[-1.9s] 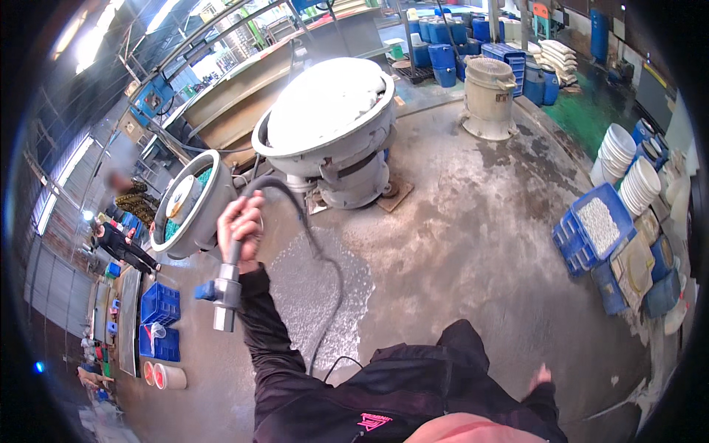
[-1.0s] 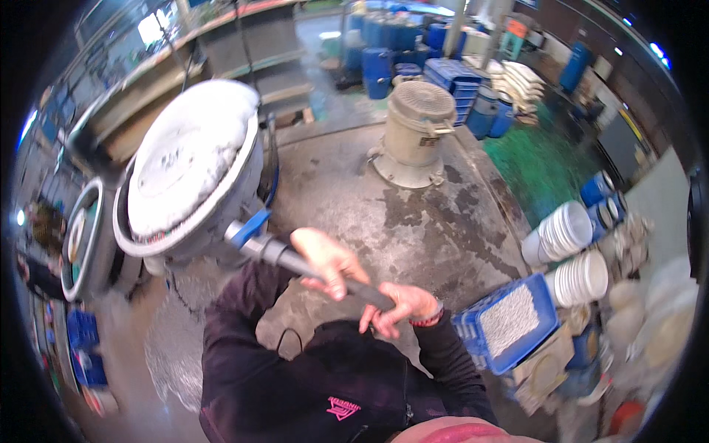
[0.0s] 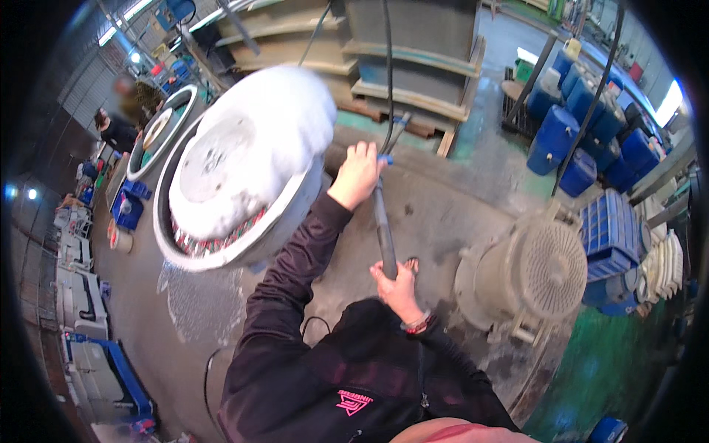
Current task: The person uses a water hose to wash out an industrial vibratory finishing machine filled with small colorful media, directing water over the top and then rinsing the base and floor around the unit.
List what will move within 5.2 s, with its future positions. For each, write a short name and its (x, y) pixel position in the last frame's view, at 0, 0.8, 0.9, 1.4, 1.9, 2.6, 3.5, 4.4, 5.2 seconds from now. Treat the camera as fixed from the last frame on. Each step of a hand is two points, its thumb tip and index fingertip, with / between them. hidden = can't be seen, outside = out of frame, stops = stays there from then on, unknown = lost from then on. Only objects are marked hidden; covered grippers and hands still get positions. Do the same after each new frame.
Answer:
black water hose with blue-handled valve nozzle: (381, 216) (403, 101) (403, 103) (389, 98) (367, 83) (388, 78) (368, 65) (366, 60) (380, 76)
left hand: (386, 164)/(376, 146) (371, 85)/(368, 86) (371, 87)/(364, 88) (358, 89)/(353, 91) (396, 93)/(383, 96) (425, 85)/(426, 92) (407, 69)/(413, 74) (405, 60)/(407, 70) (415, 69)/(420, 75)
right hand: (374, 269)/(378, 270) (423, 107)/(423, 117) (425, 106)/(427, 116) (411, 102)/(414, 110) (389, 82)/(384, 88) (353, 61)/(353, 71) (341, 57)/(333, 64) (340, 53)/(331, 60) (358, 75)/(342, 85)

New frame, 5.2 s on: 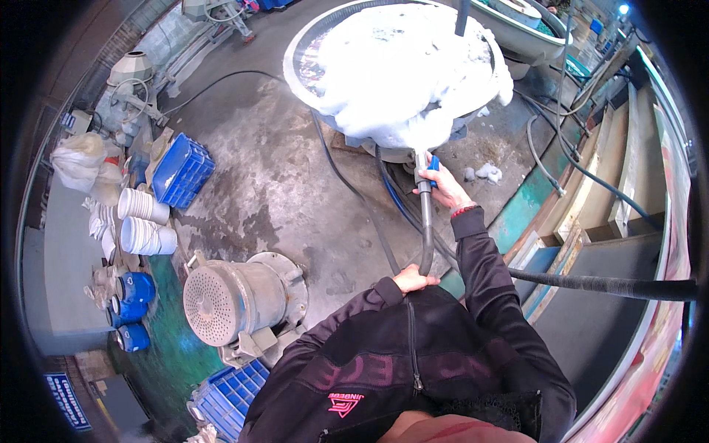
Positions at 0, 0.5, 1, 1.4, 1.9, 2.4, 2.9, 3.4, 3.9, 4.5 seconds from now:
black water hose with blue-handled valve nozzle: (427, 210) (405, 213) (396, 202) (383, 210) (379, 194) (380, 166) (389, 176) (386, 173) (382, 164) (399, 161)
left hand: (439, 279)/(426, 282) (429, 277)/(419, 282) (423, 272)/(416, 276) (422, 272)/(416, 276) (417, 256)/(409, 262) (382, 222)/(371, 227) (370, 233)/(358, 235) (367, 242)/(358, 242) (371, 230)/(359, 235) (376, 227)/(365, 230)
right hand: (424, 173)/(423, 154) (390, 177)/(394, 160) (381, 167)/(381, 149) (361, 178)/(362, 159) (360, 161)/(360, 142) (384, 127)/(389, 127) (406, 142)/(410, 144) (398, 141)/(405, 134) (394, 129)/(400, 124) (413, 126)/(420, 122)

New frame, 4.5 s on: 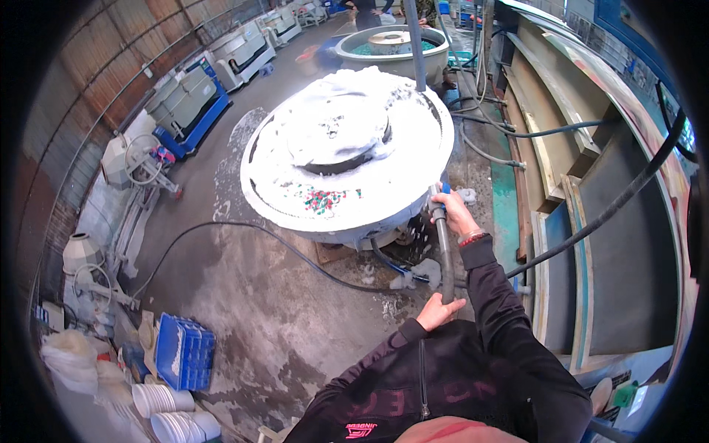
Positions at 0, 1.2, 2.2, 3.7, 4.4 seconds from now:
black water hose with blue-handled valve nozzle: (443, 235) (415, 216) (363, 233) (288, 233) (323, 223)
left hand: (463, 301)/(454, 311) (454, 268)/(451, 280) (415, 268)/(414, 278) (325, 277)/(328, 291) (346, 280)/(344, 295)
right hand: (434, 197)/(433, 191) (396, 187)/(396, 186) (336, 210)/(338, 209) (270, 205)/(274, 203) (315, 187)/(320, 184)

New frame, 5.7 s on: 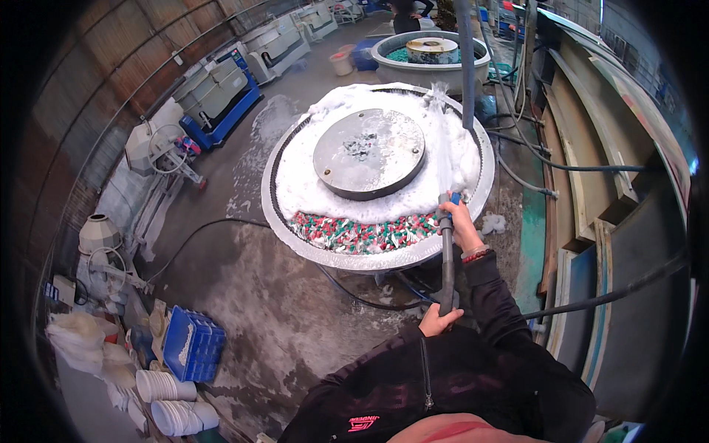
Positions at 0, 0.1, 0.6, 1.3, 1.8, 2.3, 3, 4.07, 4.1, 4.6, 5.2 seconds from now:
black water hose with blue-handled valve nozzle: (448, 245) (451, 245) (409, 242) (409, 241) (385, 250) (387, 250) (344, 263) (400, 288) (400, 290) (407, 278) (412, 298)
left hand: (461, 311)/(452, 322) (462, 311)/(454, 321) (445, 306)/(441, 318) (440, 302)/(436, 315) (424, 308)/(420, 322) (422, 312)/(419, 323) (385, 323)/(381, 336) (400, 350)/(391, 358) (402, 351)/(393, 360) (428, 334)/(416, 339) (442, 349)/(437, 350)
right hand: (443, 205)/(448, 191) (446, 206)/(452, 191) (394, 203)/(397, 184) (394, 203)/(399, 187) (365, 214)/(369, 194) (370, 213)/(376, 193) (322, 231)/(325, 225) (405, 248)/(406, 253) (406, 247)/(407, 252) (407, 230)/(410, 234) (397, 260)/(400, 258)

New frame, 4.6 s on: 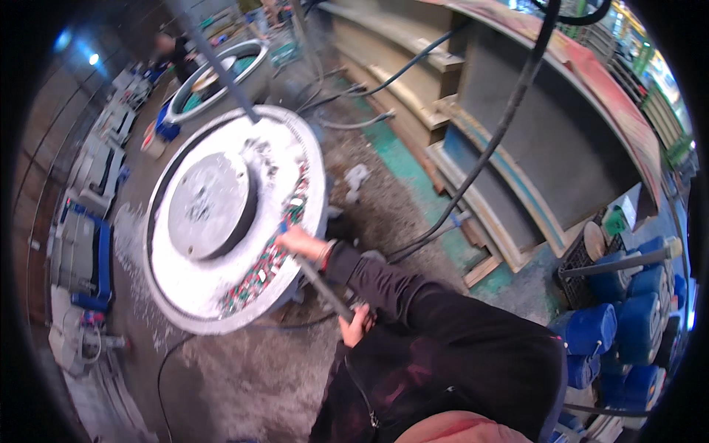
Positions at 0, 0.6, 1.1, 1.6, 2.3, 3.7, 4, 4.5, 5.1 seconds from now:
black water hose with blue-handled valve nozzle: (312, 275) (330, 286) (346, 329) (391, 370) (427, 336) (422, 246) (430, 259) (416, 201) (372, 163)
left hand: (369, 302)/(363, 314) (394, 303)/(391, 307) (414, 341)/(417, 348) (440, 387)/(444, 396) (459, 363)/(459, 373) (448, 272)/(452, 278) (457, 288)/(458, 292) (442, 226)/(442, 230) (400, 181)/(400, 185)
right hand: (282, 238)/(288, 238) (292, 268)/(293, 264) (302, 311)/(305, 307) (361, 353)/(360, 349) (413, 319)/(412, 320) (509, 294)/(511, 292) (524, 297)/(522, 298) (517, 296)/(515, 295) (484, 249)/(480, 240)

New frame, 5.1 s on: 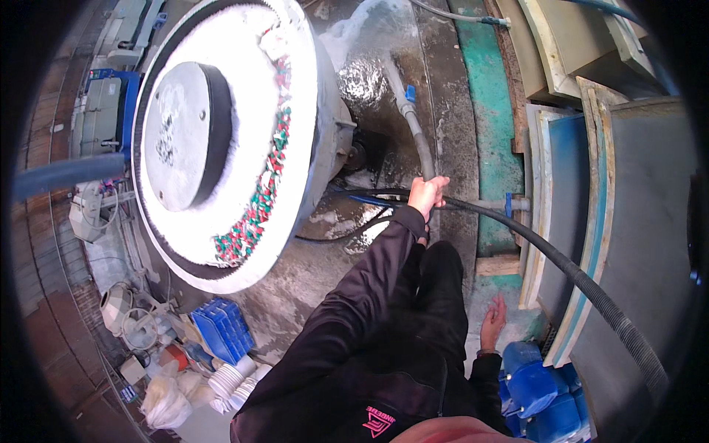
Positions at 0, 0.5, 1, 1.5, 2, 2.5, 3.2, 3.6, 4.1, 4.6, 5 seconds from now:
black water hose with blue-handled valve nozzle: (415, 127) (394, 96) (368, 73) (351, 56) (379, 37) outside (349, 28) (347, 37) (380, 119) (324, 280) (294, 339)
left hand: (445, 180)/(441, 188) (428, 127)/(421, 136) (399, 87)/(400, 92) (381, 69)/(382, 72) (408, 61)/(410, 68) (433, 15)/(434, 21) (374, 31)/(375, 33) (370, 42)/(367, 44) (403, 137)/(401, 141) (341, 284)/(343, 288) (313, 342)/(316, 349)
right hand: (490, 308)/(497, 294) (496, 204)/(503, 179) (524, 138)/(524, 115) (531, 138)/(529, 117) (532, 141)/(527, 121) (533, 134)/(527, 115) (529, 142)/(533, 129) (524, 143)/(526, 137) (518, 144)/(516, 134) (412, 214)/(404, 199) (444, 235)/(436, 221)

